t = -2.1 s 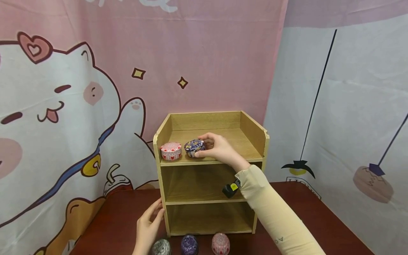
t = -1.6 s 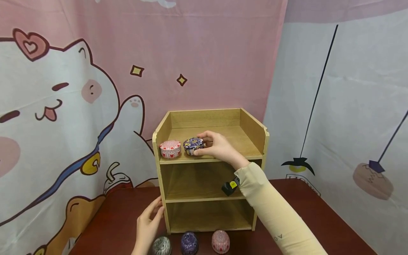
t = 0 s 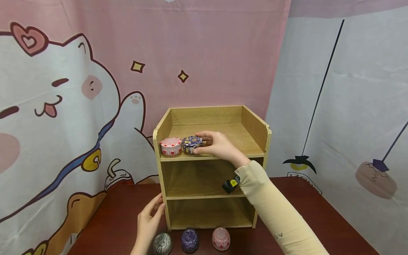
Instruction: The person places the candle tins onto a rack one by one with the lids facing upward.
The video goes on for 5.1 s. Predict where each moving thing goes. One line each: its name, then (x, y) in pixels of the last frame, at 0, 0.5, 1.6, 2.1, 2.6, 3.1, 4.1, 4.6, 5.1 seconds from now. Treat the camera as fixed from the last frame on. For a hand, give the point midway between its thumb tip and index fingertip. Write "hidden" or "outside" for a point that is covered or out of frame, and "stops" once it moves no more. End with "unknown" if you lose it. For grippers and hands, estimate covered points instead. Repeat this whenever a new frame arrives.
right hand: (198, 143) (198, 142) (208, 142) (219, 173) (227, 207) (229, 221) (224, 235) stops

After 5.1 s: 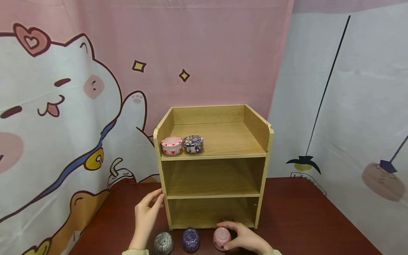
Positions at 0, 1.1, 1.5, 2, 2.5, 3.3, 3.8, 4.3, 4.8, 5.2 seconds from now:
pink heart-patterned candle tin: (222, 239) (222, 238) (222, 238) (222, 238) (222, 238) (223, 239) (224, 236) (226, 231) (224, 228) (226, 225)
right hand: (225, 236) (224, 237) (224, 237) (225, 236) (224, 237) (225, 240) (226, 236) (229, 231) (227, 227) (229, 224)

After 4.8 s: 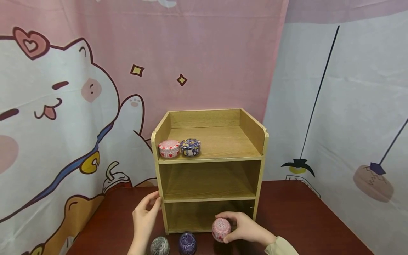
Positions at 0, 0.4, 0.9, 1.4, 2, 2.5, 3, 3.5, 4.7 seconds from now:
pink heart-patterned candle tin: (221, 230) (223, 227) (225, 224) (224, 221) (222, 217) (222, 215) (223, 213) (223, 211) (224, 205)
right hand: (224, 230) (226, 227) (228, 223) (227, 220) (224, 217) (224, 215) (225, 212) (225, 210) (226, 203)

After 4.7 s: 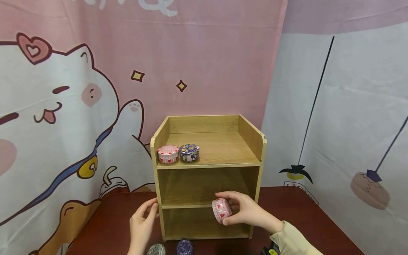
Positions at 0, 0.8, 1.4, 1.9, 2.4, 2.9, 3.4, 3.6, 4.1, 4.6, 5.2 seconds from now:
pink heart-patterned candle tin: (222, 210) (223, 208) (225, 202) (224, 201) (223, 198) (222, 195) (221, 191) (220, 189) (220, 186) (220, 183) (222, 177)
right hand: (224, 208) (223, 208) (227, 202) (226, 199) (226, 197) (225, 194) (225, 190) (224, 189) (225, 186) (225, 183) (227, 176)

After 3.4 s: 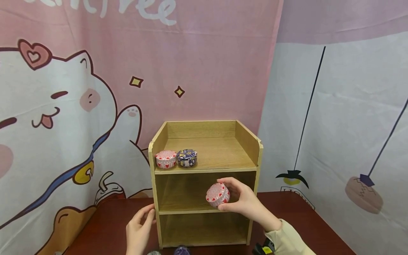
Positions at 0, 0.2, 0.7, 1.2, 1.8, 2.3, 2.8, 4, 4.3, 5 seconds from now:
pink heart-patterned candle tin: (218, 195) (217, 193) (217, 190) (217, 187) (219, 181) (220, 176) (219, 171) (219, 161) (219, 158) (217, 150)
right hand: (222, 194) (222, 193) (222, 191) (223, 187) (224, 180) (225, 175) (225, 171) (225, 162) (224, 158) (223, 150)

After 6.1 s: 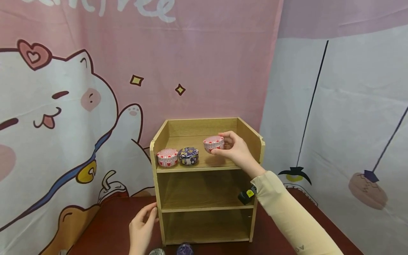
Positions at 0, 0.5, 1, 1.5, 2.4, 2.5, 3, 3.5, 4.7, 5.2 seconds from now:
pink heart-patterned candle tin: (214, 145) (213, 147) (212, 150) (211, 152) (210, 154) stops
right hand: (219, 143) (219, 146) (217, 147) (216, 149) (214, 153) (214, 153) (214, 154) (213, 154) (223, 152) (227, 185)

